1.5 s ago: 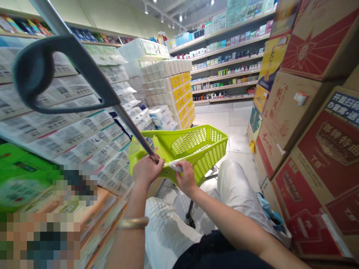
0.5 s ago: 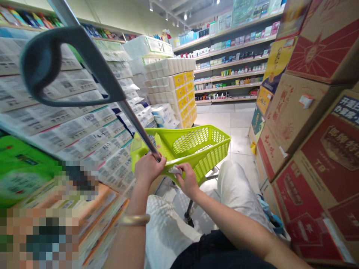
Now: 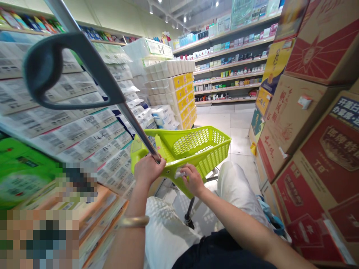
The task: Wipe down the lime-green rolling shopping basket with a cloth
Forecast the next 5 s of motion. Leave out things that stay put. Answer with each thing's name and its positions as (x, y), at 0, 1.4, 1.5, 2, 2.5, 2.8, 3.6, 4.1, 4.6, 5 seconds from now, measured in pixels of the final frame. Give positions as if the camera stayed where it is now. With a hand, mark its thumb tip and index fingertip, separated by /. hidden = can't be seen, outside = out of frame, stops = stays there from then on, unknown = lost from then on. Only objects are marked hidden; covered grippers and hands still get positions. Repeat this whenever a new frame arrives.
small white cloth: (180, 173) (178, 158) (186, 156) (172, 160) (173, 160) (173, 161) (173, 161) (173, 162) (185, 160) (184, 161)
left hand: (162, 159)/(160, 161) (172, 160)/(173, 153) (172, 161)/(171, 162) (168, 162)/(167, 163) stops
right hand: (186, 176)/(182, 173) (182, 161)/(179, 158) (190, 159)/(185, 155) (176, 164)/(173, 160) (176, 164)/(174, 160) (176, 165)/(174, 160) (172, 164)/(170, 161) (177, 164)/(174, 161) (186, 162)/(183, 161) (185, 164)/(182, 161)

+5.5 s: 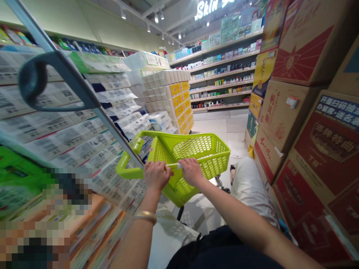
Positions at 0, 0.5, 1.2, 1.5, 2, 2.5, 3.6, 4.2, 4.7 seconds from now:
small white cloth: (179, 165) (172, 166) (181, 166) (192, 164) (196, 164) (185, 165) (199, 166) (203, 164) (210, 165)
left hand: (166, 166)/(165, 170) (168, 166)/(167, 170) (167, 168)/(167, 171) (166, 166)/(166, 170) (165, 166)/(163, 170) (164, 166)/(162, 170) (181, 175)/(180, 167) stops
right hand: (183, 168)/(178, 164) (176, 170)/(172, 165) (186, 170)/(180, 165) (194, 167)/(189, 162) (196, 166)/(193, 163) (187, 167)/(184, 164) (201, 168)/(198, 164) (204, 169)/(200, 163) (209, 168)/(206, 162)

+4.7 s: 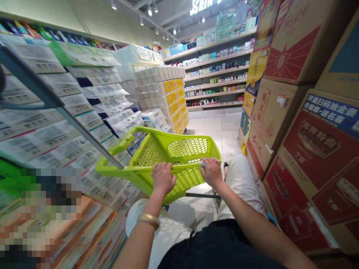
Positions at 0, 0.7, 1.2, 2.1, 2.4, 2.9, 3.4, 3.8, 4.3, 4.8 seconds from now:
small white cloth: (203, 164) (198, 164) (193, 166) (178, 168) (189, 168) (183, 164) (179, 166) (191, 162) (199, 161) (193, 165)
right hand: (202, 166)/(199, 160) (198, 167)/(194, 161) (193, 169)/(190, 163) (182, 172)/(178, 165) (189, 170)/(185, 164) (184, 166)/(182, 163) (181, 166)/(179, 162) (192, 163)/(191, 159) (199, 162)/(197, 158) (194, 167)/(191, 163)

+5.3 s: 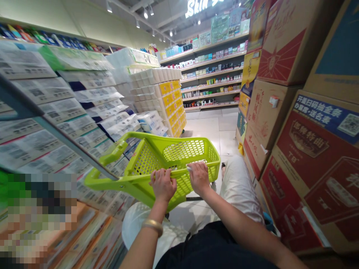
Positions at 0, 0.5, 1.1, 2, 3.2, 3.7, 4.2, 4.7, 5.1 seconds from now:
lime-green rolling shopping basket: (163, 165) (162, 164) (164, 158) (169, 153) (165, 152) (166, 155) stops
small white cloth: (189, 168) (211, 162) (195, 176) (179, 185) (180, 182) (167, 185) (185, 176) (189, 170) (182, 181)
left hand: (171, 178)/(171, 172) (169, 177)/(171, 171) (159, 171)/(157, 162) (170, 184)/(169, 177) (160, 184)/(160, 175) (164, 183)/(163, 173) (165, 183)/(164, 172) (166, 183)/(159, 170) (168, 184)/(161, 177)
right hand: (193, 169)/(189, 166) (212, 162)/(209, 162) (195, 175)/(192, 171) (183, 186)/(177, 183) (181, 182)/(176, 182) (172, 188)/(168, 184) (186, 179)/(183, 175) (190, 174)/(188, 170) (184, 181)/(181, 179)

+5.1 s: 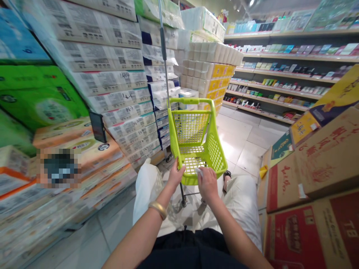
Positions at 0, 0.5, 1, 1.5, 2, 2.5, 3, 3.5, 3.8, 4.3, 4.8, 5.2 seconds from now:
small white cloth: (199, 171) (186, 176) (187, 178) (209, 174) (214, 174) (204, 175) (193, 180) (187, 181) (215, 176) (207, 179) (192, 183) (200, 180)
left hand: (184, 166)/(179, 156) (183, 169)/(178, 158) (184, 173)/(175, 161) (184, 172)/(178, 161) (184, 172)/(180, 161) (183, 173)/(180, 162) (183, 174)/(179, 163) stops
right hand: (201, 173)/(198, 169) (189, 181)/(186, 174) (192, 182)/(189, 175) (209, 180)/(207, 172) (215, 179)/(212, 171) (207, 180)/(203, 173) (197, 184)/(192, 176) (194, 186)/(188, 178) (215, 182)/(212, 174) (209, 184)/(205, 176) (196, 188)/(190, 180) (203, 187)/(199, 177)

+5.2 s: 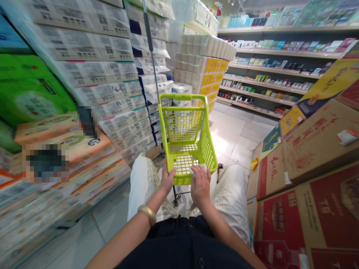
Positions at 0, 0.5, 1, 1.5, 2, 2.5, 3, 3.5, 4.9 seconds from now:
lime-green rolling shopping basket: (186, 139) (185, 139) (184, 142) (186, 144) (190, 146) (194, 145) stops
small white cloth: (192, 170) (204, 168) (190, 178) (181, 185) (194, 177) (204, 158) (199, 162) (191, 171) (192, 167)
left hand: (174, 167)/(171, 157) (173, 169)/(170, 157) (166, 171)/(162, 157) (161, 168)/(161, 157) (153, 159)/(148, 152) (177, 173)/(181, 172) (175, 172)/(180, 171) (175, 173)/(180, 173) (176, 173)/(179, 175)
right hand: (195, 177)/(191, 168) (206, 173)/(204, 166) (194, 183)/(189, 177) (186, 190)/(180, 184) (191, 189)/(184, 183) (203, 165)/(198, 158) (196, 171)/(191, 165) (194, 175)/(187, 169) (190, 178)/(184, 172)

